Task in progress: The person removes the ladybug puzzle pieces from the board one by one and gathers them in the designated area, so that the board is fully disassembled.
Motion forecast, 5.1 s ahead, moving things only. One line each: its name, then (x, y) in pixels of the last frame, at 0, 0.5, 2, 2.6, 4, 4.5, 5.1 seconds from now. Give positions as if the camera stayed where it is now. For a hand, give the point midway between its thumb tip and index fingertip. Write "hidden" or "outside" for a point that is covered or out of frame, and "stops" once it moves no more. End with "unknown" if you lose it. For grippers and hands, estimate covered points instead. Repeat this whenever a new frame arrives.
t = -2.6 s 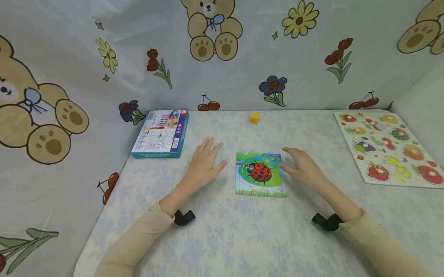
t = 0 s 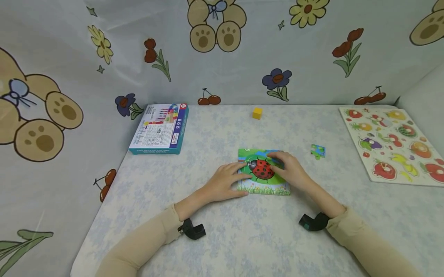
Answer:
ladybug puzzle board: (264, 172) (264, 172) (264, 172) (264, 172) (264, 172) (253, 171) (242, 170)
blue, green and red edge puzzle piece: (263, 156) (263, 156) (264, 156) (287, 146) (291, 146) stops
green corner puzzle piece with ladybug eye: (246, 155) (246, 155) (246, 155) (246, 155) (252, 154) (271, 143) (272, 144)
left hand: (253, 185) (254, 186) (260, 196) (257, 190) (256, 190) (249, 189) (238, 187)
right hand: (272, 161) (272, 156) (274, 156) (300, 143) (252, 150) (276, 138) (274, 141)

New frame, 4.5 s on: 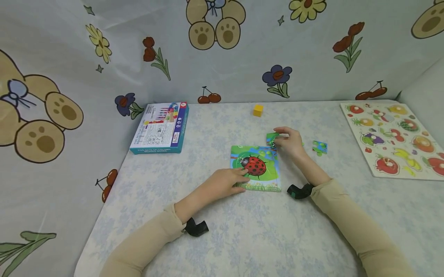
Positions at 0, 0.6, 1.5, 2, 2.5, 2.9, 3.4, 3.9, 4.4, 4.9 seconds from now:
ladybug puzzle board: (255, 168) (244, 168) stops
light green puzzle piece with red tab: (268, 168) (268, 168) (258, 165) (300, 162) (312, 164) (321, 166) stops
red black-spotted puzzle piece: (255, 167) (255, 167) (255, 167) (255, 167) (255, 167) (255, 167) (255, 167) (240, 165) (242, 165) (243, 162)
left hand: (251, 186) (240, 184) (242, 174) (241, 174) (240, 174) (241, 171) (241, 171) stops
right hand: (278, 135) (275, 138) (265, 161) (309, 155) unknown

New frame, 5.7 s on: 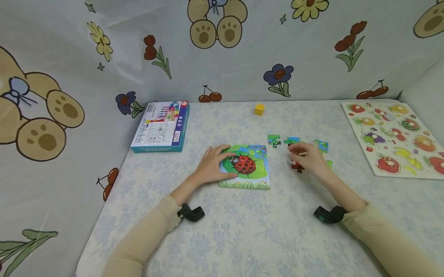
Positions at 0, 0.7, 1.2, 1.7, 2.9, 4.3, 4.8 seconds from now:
green puzzle piece with ladybug face: (228, 165) (229, 164) (259, 156) (276, 162) hidden (279, 161) (279, 161)
light green and white corner puzzle piece: (261, 182) (261, 182) (261, 182) (261, 182) (270, 173) (333, 189) (333, 189)
right hand: (291, 154) (236, 161) (269, 150) (283, 156) (278, 168) (250, 177) (261, 172)

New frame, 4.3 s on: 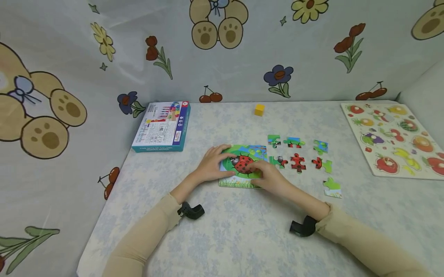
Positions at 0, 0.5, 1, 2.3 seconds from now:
grass edge puzzle piece with ladybug legs: (245, 181) (250, 175) (302, 184) (306, 182)
white grassy corner puzzle piece: (227, 181) (227, 181) (227, 181) (247, 172)
left hand: (239, 165) (239, 165) (238, 164) (234, 157)
right hand: (250, 176) (261, 171) (309, 175) (250, 166)

